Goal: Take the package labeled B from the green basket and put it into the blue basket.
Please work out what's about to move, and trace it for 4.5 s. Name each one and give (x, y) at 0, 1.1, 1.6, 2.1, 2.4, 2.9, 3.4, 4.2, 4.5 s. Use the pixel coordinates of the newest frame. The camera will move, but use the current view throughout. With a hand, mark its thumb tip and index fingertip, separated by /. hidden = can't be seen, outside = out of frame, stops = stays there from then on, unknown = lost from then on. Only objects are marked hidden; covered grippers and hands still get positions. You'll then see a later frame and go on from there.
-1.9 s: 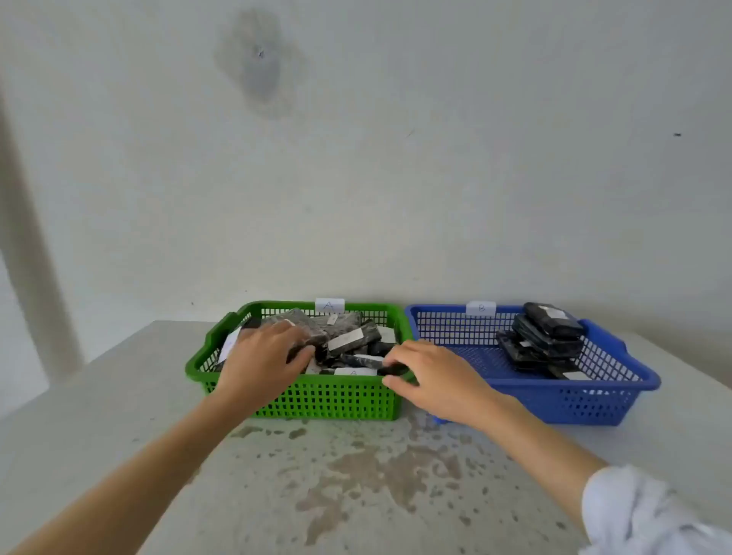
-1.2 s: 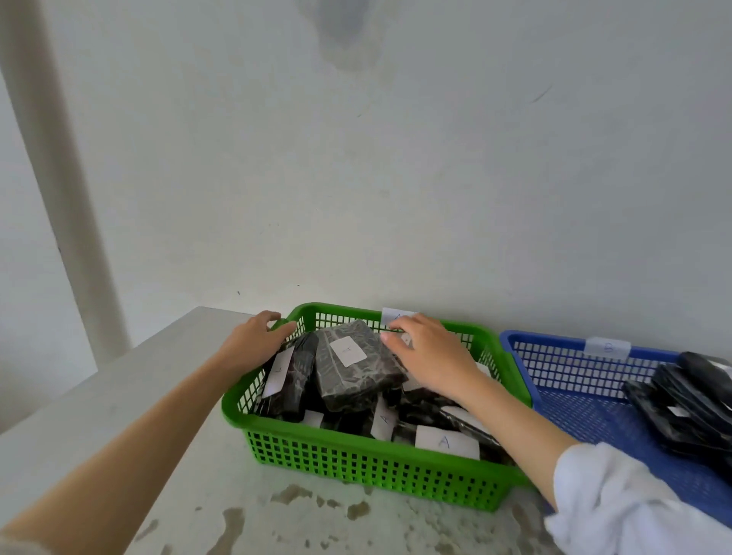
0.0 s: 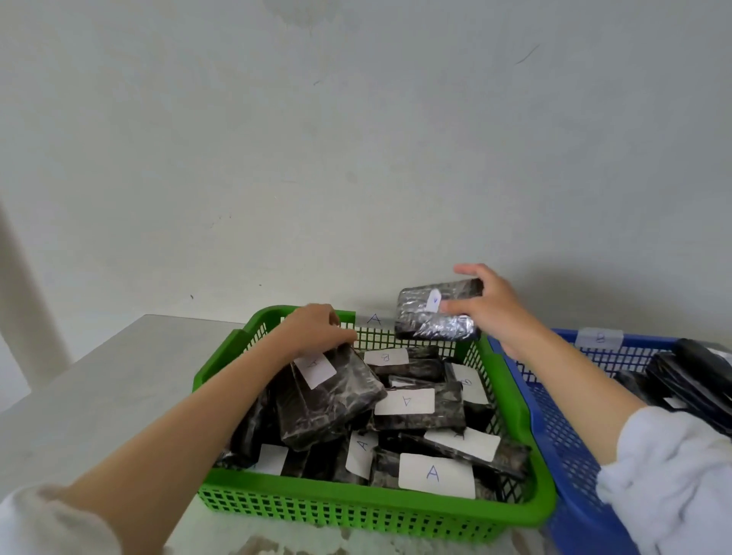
crinkled plastic-wrapped package with small label: (438, 311) (539, 310) (546, 313) (458, 367) (432, 427) stops
small black box labeled B: (469, 389) (469, 389) (471, 406) (328, 284) (318, 289) (355, 295) (346, 299) (588, 325) (545, 331)
long dark package labeled B: (400, 362) (400, 362) (400, 362) (400, 362) (400, 362) (395, 359) (391, 350) outside (644, 426)
left hand: (354, 332)/(340, 329) (490, 380)/(453, 377) (488, 394)/(470, 380) (318, 262)/(305, 271) (304, 265)/(294, 274) (342, 273)/(330, 277) (333, 280)/(322, 280) (594, 308)/(569, 304) (555, 318)/(522, 308)
right hand: (437, 306)/(448, 267) (547, 295)/(575, 271) (554, 296)/(582, 271) (459, 334)/(456, 319) (405, 379)/(396, 367) (410, 342)/(430, 347) (398, 340)/(405, 323) outside (632, 356)/(629, 352)

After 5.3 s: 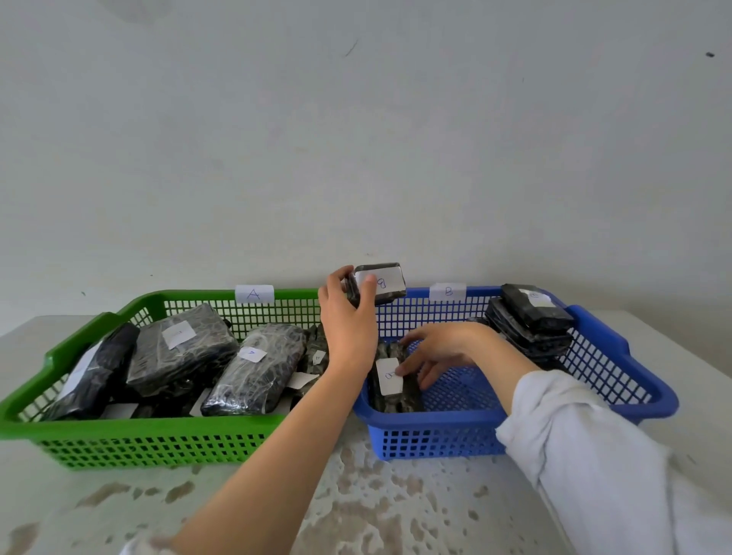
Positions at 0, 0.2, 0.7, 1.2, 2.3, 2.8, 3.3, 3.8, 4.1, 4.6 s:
crinkled plastic-wrapped package with small label: (256, 368) (256, 368) (256, 368) (256, 368) (256, 368) (250, 356) (218, 287) (155, 278) (191, 270) (198, 290)
small black box labeled B: (379, 283) (381, 281) (423, 308) (399, 331) hidden hidden hidden hidden (387, 330) (387, 330)
dark rectangular package labeled A: (249, 363) (249, 363) (249, 363) (249, 363) (249, 363) (249, 363) (249, 363) (271, 325) (303, 285) (273, 334)
left hand: (368, 272)/(354, 263) (371, 270)/(357, 263) (371, 297)/(353, 279) (359, 315)/(354, 305) (226, 318)/(226, 317) (213, 348)/(225, 328) (229, 293)/(223, 284) (173, 272)/(165, 283) (206, 266)/(182, 269) (214, 285)/(195, 291)
right hand: (397, 373)/(398, 340) (401, 358)/(399, 336) (418, 298)/(425, 295) (401, 322)/(408, 323) (245, 329)/(287, 329) (249, 338)/(277, 321) (289, 256)/(284, 276) (276, 315)/(278, 298) (319, 276)/(317, 262) (284, 326)/(299, 316)

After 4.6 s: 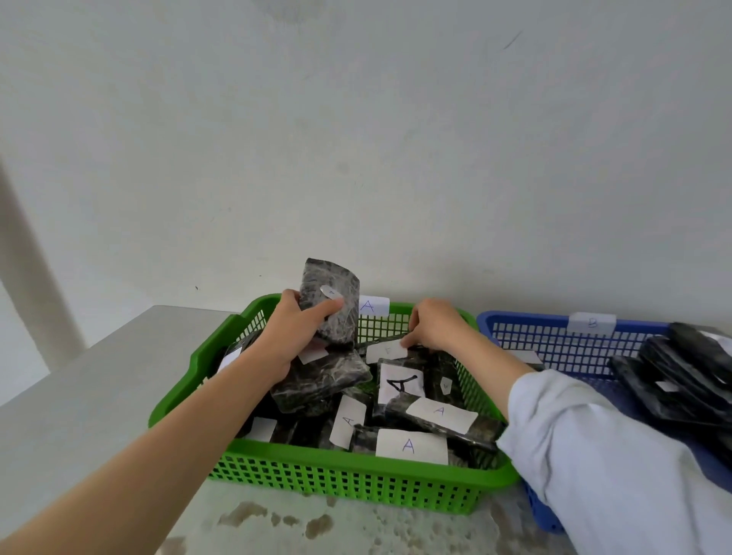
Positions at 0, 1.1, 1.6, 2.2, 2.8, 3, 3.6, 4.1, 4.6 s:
crinkled plastic-wrapped package with small label: (329, 301) (336, 306) (335, 302) (331, 304) (337, 310) (342, 309) (326, 308) stops
long thin dark package labeled A: (444, 418) (407, 345) (404, 357) (404, 357) hidden hidden hidden hidden hidden
dark package with wide A label: (408, 446) (408, 446) (411, 444) (417, 416) (397, 343) stops
black box with bold A label: (400, 385) (400, 385) (400, 385) (400, 385) (400, 385) (400, 385) (403, 384) (445, 335) (421, 329)
left hand: (342, 296)/(316, 298) (349, 308)/(313, 294) (348, 311)/(305, 291) (345, 313)/(298, 292) (350, 320)/(311, 298) (357, 320)/(319, 304) (343, 317)/(299, 302) stops
right hand: (399, 344)/(412, 333) (403, 334)/(406, 331) (400, 438)/(427, 425) (417, 417)/(415, 397) (406, 326)/(415, 314) (400, 377)/(412, 363) (370, 415)/(369, 355) (414, 355)/(425, 289) (395, 355)/(410, 288)

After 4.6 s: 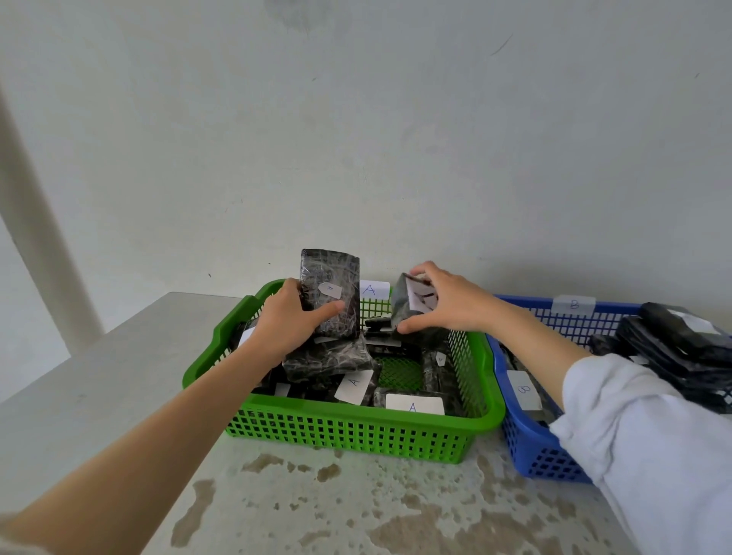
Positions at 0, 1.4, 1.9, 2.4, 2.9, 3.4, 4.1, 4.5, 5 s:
crinkled plastic-wrapped package with small label: (329, 293) (332, 295) (332, 296) (330, 293) (336, 294) (345, 273) (431, 287) (500, 243) (424, 294)
large square gray package labeled A: (328, 356) (328, 356) (328, 356) (328, 356) (328, 356) (328, 356) (331, 311) (417, 313) (418, 355)
black box with bold A label: (416, 304) (404, 367) (404, 367) (404, 367) (404, 367) (404, 367) (404, 367) (404, 367) hidden
shiny dark package labeled A: (413, 404) (413, 404) (409, 399) (430, 298) (427, 307) (421, 327) hidden hidden hidden
left hand: (345, 297)/(308, 290) (348, 301)/(304, 283) (347, 301)/(305, 285) (345, 300)/(307, 286) (349, 297)/(320, 295) (358, 274)/(339, 281) (318, 325)/(321, 304) (396, 344)/(410, 311) (349, 324)/(356, 322)
right hand: (393, 330)/(407, 272) (416, 407)/(423, 391) (418, 390)/(424, 390) (443, 280)/(443, 295) (434, 289)/(444, 304) (365, 257)/(364, 268) (441, 273)/(442, 273) (516, 234)/(516, 234) (436, 279)/(438, 286)

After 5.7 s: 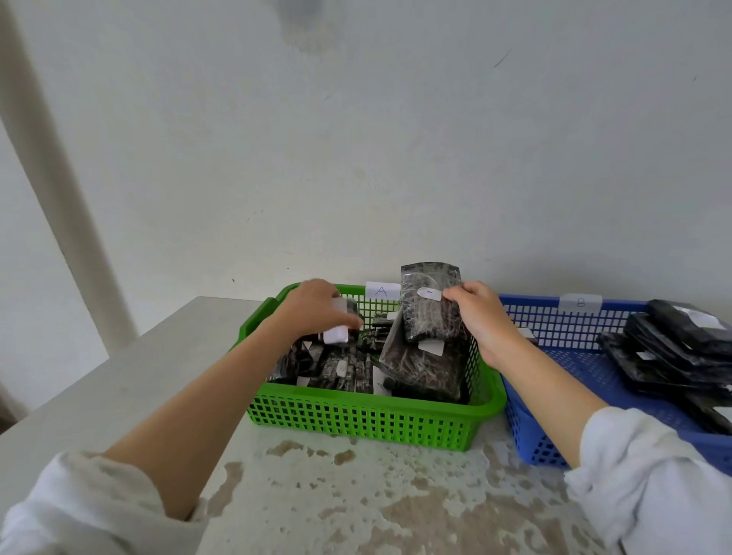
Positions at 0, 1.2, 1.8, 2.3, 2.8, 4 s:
crinkled plastic-wrapped package with small label: (431, 301) (579, 392) (583, 401) stops
small black package labeled B: (339, 322) (539, 333) (553, 329) (601, 337) (516, 339) (508, 321)
left hand: (365, 321)/(335, 316) (557, 330)/(525, 306) (580, 334)/(545, 298) (528, 319)/(503, 292) (501, 322)/(488, 301) (480, 287)/(473, 278)
right hand: (443, 287)/(445, 290) (601, 395)/(581, 356) (573, 311)/(556, 320) (601, 319)/(594, 325) (520, 368)/(512, 326) (507, 309)/(519, 289)

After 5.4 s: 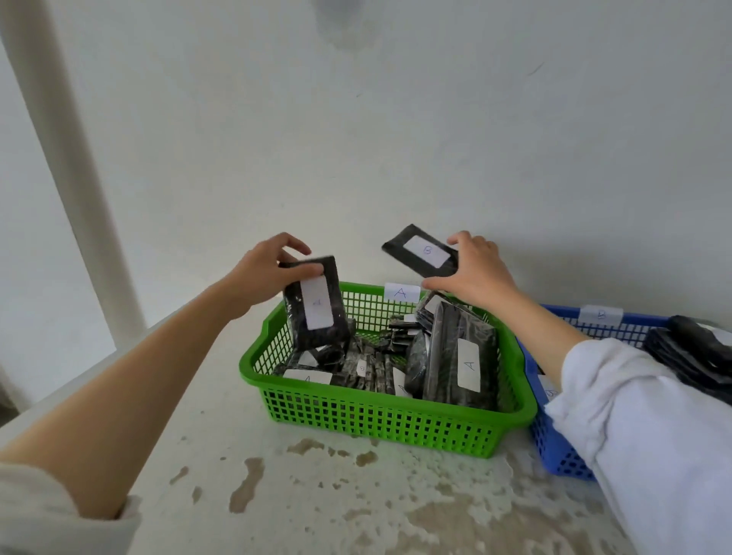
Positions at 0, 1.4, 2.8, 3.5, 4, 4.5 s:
flat black package labeled B: (423, 252) (438, 259) (667, 340) (678, 416) (668, 414) (672, 382)
flat black package with long A label: (316, 302) (324, 348) stops
left hand: (321, 264)/(312, 254) (327, 337)/(332, 334) (588, 301)/(555, 300) (591, 313)/(558, 303) stops
right hand: (420, 280)/(449, 240) (430, 284)/(463, 251) (684, 356)/(674, 344) (710, 431)/(659, 370) (660, 426)/(660, 377) (664, 342)/(669, 329)

